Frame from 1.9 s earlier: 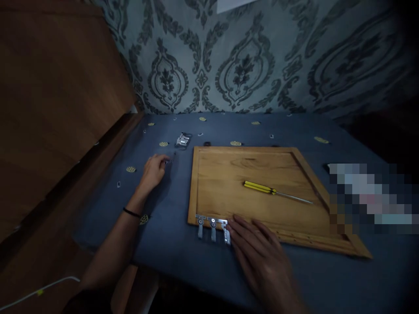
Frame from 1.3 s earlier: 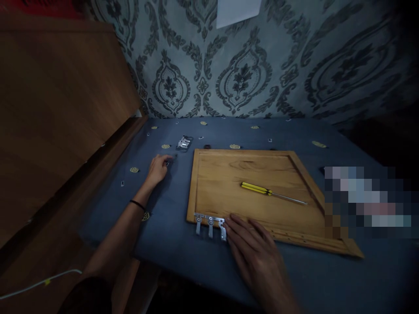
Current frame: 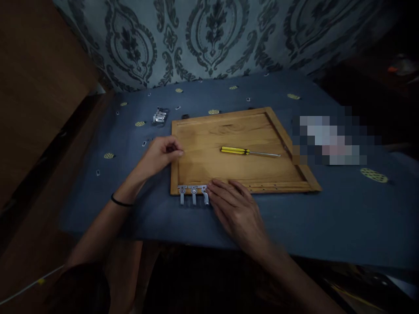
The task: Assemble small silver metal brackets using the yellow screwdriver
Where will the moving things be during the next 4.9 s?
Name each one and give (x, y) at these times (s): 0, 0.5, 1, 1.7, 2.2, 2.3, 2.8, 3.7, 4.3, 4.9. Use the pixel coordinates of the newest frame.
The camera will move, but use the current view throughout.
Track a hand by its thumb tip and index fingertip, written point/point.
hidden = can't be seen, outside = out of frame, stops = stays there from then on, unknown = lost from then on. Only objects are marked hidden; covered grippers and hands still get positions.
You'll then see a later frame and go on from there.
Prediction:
small silver screw: (183, 153) (206, 187) stops
left hand: (181, 152)/(180, 152) (203, 184)/(203, 189) (206, 187)/(204, 191) (205, 188)/(203, 187) (210, 202)/(199, 181) (209, 211)/(199, 182) (207, 212)/(197, 185) (209, 204)/(201, 190) stops

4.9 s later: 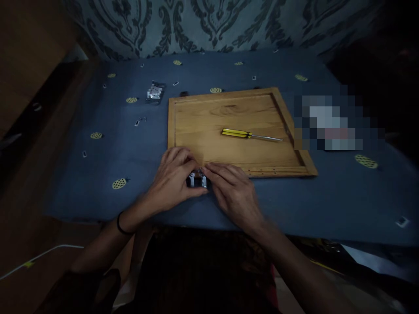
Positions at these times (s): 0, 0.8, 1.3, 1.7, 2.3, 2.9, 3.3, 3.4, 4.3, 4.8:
yellow and black screwdriver: (249, 135) (249, 135) (248, 133) (240, 147) (235, 149) (235, 149) (232, 151) (228, 151) (205, 149) (218, 144)
right hand: (212, 179)/(199, 170) (237, 161)/(227, 151) (237, 132)/(234, 130) (242, 135)/(250, 141) (236, 141)/(244, 145) (235, 142)/(244, 143) (231, 145)/(239, 146) (223, 149)/(231, 146) (196, 153)/(200, 145) (209, 142)/(221, 143)

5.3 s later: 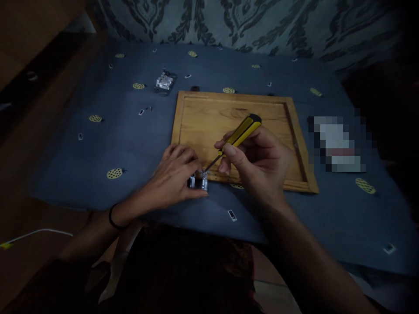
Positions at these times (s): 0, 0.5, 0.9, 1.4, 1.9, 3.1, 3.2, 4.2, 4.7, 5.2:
yellow and black screwdriver: (227, 148) (227, 151) (229, 154) (235, 153) (240, 151) (229, 157) (226, 156) stops
right hand: (218, 146)/(228, 146) (217, 156)/(224, 142) (220, 154)/(223, 148) (238, 147)/(232, 137) (242, 143)/(237, 140) (224, 159)/(220, 144) (219, 157)/(219, 150) (213, 157)/(224, 150) stops

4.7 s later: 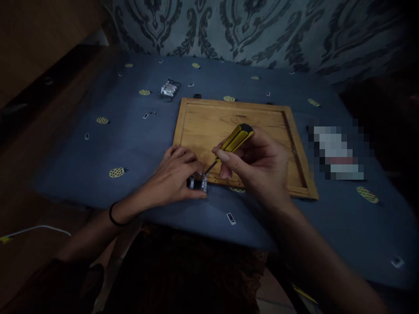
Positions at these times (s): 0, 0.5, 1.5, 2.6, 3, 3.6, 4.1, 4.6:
yellow and black screwdriver: (224, 153) (224, 153) (239, 151) (226, 158) (239, 153) (230, 158) (228, 160) (235, 157)
right hand: (210, 154)/(225, 151) (209, 156)/(223, 149) (231, 142)/(239, 148) (215, 159)/(226, 154) (229, 148)/(239, 153) (220, 153)/(230, 154) (215, 160)/(227, 157) (228, 150)/(236, 155)

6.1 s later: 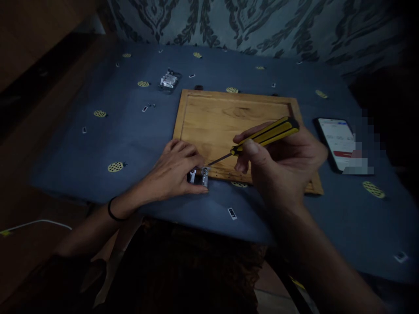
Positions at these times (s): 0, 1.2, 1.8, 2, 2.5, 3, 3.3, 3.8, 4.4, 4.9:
yellow and black screwdriver: (244, 147) (234, 151) (248, 142) (246, 141) (231, 154) stops
left hand: (206, 190)/(201, 170) (207, 190)/(202, 169) (207, 189)/(201, 171) (207, 189)/(201, 171) (209, 190)/(200, 171) (209, 191)/(198, 172) (207, 190)/(198, 170) (196, 153)/(186, 148) (198, 200)/(198, 168) (197, 190)/(193, 167)
right hand: (237, 139)/(243, 141) (230, 145)/(231, 138) (249, 124)/(246, 126) (235, 128)/(232, 130) (218, 154)/(212, 147) (213, 177)/(206, 173) stops

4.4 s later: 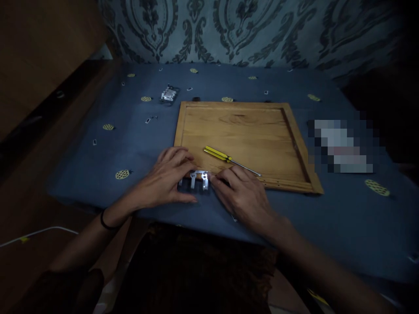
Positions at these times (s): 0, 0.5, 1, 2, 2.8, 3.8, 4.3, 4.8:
small silver screw: (155, 118) (155, 118) (155, 118) (155, 118) hidden (154, 116) (158, 120) (164, 118)
left hand: (200, 203)/(199, 172) (199, 194)/(194, 172) (199, 194)/(194, 173) (166, 134)/(167, 134) (165, 105)/(161, 100) (156, 117)/(154, 112) (159, 119)/(156, 113) (163, 120)/(164, 122)

